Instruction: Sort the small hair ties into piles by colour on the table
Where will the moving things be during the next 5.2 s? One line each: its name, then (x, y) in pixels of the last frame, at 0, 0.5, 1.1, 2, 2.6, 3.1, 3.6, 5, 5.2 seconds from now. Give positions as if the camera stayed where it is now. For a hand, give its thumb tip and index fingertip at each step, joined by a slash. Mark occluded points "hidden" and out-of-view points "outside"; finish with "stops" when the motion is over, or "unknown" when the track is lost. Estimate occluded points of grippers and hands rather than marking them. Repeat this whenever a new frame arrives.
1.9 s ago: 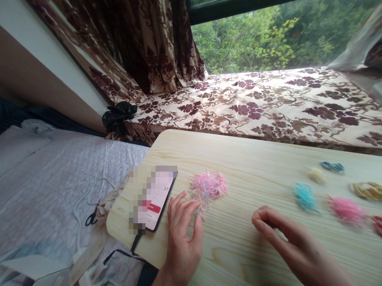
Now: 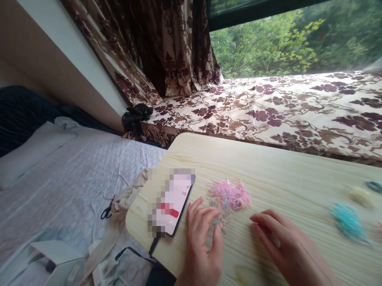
pink fabric hair tie: hidden hidden hidden hidden hidden hidden (260, 203) (269, 231) (342, 259)
left hand: (214, 226)/(221, 212) (214, 231)/(224, 213) (220, 227)/(220, 202) (219, 226)/(219, 203) (218, 227)/(218, 205) (218, 227)/(220, 206) (215, 227)/(220, 209) (216, 225)/(221, 213) (217, 225)/(221, 214)
right hand: (253, 225)/(248, 221) (244, 211)/(238, 208) (247, 216)/(237, 210) (235, 209)/(239, 206) (256, 208)/(248, 204) (241, 213)/(240, 219) (263, 204)/(260, 207) (274, 231)/(270, 241) (356, 266)/(342, 270)

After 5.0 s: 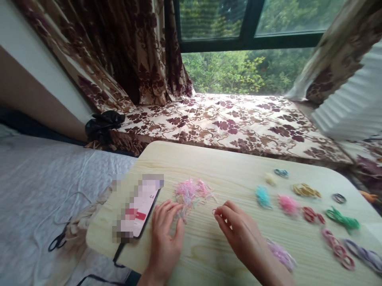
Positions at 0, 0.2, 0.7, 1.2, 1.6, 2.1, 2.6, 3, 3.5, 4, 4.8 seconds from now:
pink fabric hair tie: (215, 212) (253, 219) (350, 264) (350, 270) hidden hidden hidden hidden hidden hidden hidden
small pale yellow hair tie: hidden hidden hidden hidden hidden hidden (212, 198) (212, 198) (213, 201) (213, 206) (215, 214)
left hand: (178, 217)/(182, 206) (179, 217)/(183, 207) (180, 217)/(183, 208) (181, 217)/(183, 208) (180, 218)/(182, 208) (180, 217)/(183, 207) (172, 216)/(170, 198) (175, 218)/(173, 200) (175, 218)/(174, 200) (175, 217)/(176, 200) (175, 217)/(178, 202)
right hand: (217, 211)/(216, 220) (256, 220)/(254, 227) (354, 267)/(347, 262) (354, 274)/(349, 269) (352, 254)/(332, 235) (338, 251)/(324, 232) (215, 219)/(207, 210) (223, 208)/(221, 198) (226, 210)/(216, 200) (231, 214)/(216, 206) (220, 210)/(217, 214)

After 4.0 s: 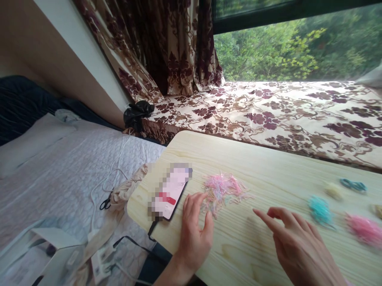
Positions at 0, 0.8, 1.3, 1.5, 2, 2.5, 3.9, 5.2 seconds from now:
small pale yellow hair tie: (251, 210) (252, 218) (297, 214) (346, 200) (353, 190) hidden hidden hidden
right hand: (275, 223)/(252, 209) (258, 215)/(254, 219) (302, 213)/(300, 216) (344, 200)/(341, 203) (348, 187)/(358, 188) unknown

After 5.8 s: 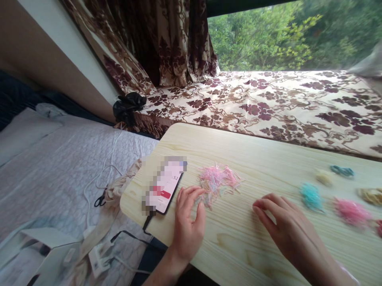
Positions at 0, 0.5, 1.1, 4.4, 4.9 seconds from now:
small light pink hair tie: (253, 207) (354, 245) outside hidden hidden
left hand: (199, 201)/(205, 191) (201, 201)/(206, 192) (204, 202)/(205, 192) (245, 183)/(247, 169) (231, 183)/(238, 173)
right hand: (255, 205)/(255, 211) (359, 249)/(350, 248) outside unknown

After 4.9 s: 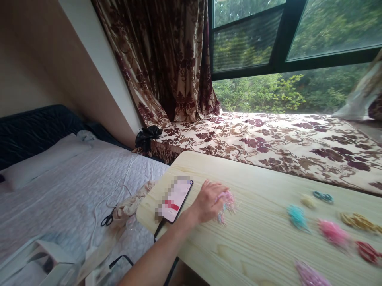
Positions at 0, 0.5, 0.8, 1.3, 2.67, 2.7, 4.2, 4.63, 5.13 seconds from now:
small pale yellow hair tie: hidden hidden (240, 205) (241, 206) (319, 203) (319, 204) hidden hidden hidden
left hand: (226, 198)/(232, 191) (204, 214)/(205, 199) (201, 213)/(202, 200) (201, 214)/(202, 200) (203, 215)/(203, 202) stops

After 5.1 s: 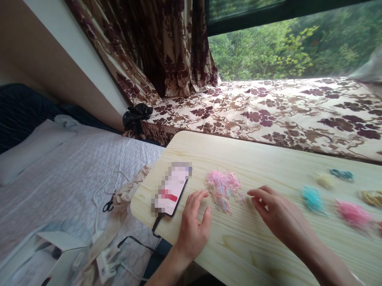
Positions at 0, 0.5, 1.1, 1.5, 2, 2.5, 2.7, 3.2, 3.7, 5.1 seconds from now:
small pale yellow hair tie: (245, 197) (246, 200) (262, 205) (322, 189) (335, 177) hidden hidden hidden hidden hidden
small lilac hair tie: (239, 199) (239, 199) (239, 199) (239, 199) (239, 199) (239, 199) (239, 199) (239, 199) (260, 206) outside
right hand: (254, 197)/(245, 197) (249, 196)/(250, 205) (263, 203)/(265, 214) (321, 186)/(318, 193) (327, 178)/(333, 177) (297, 199)/(292, 196) (259, 202)/(249, 197) (265, 212)/(257, 209) (260, 203)/(261, 214) (374, 284)/(360, 284)

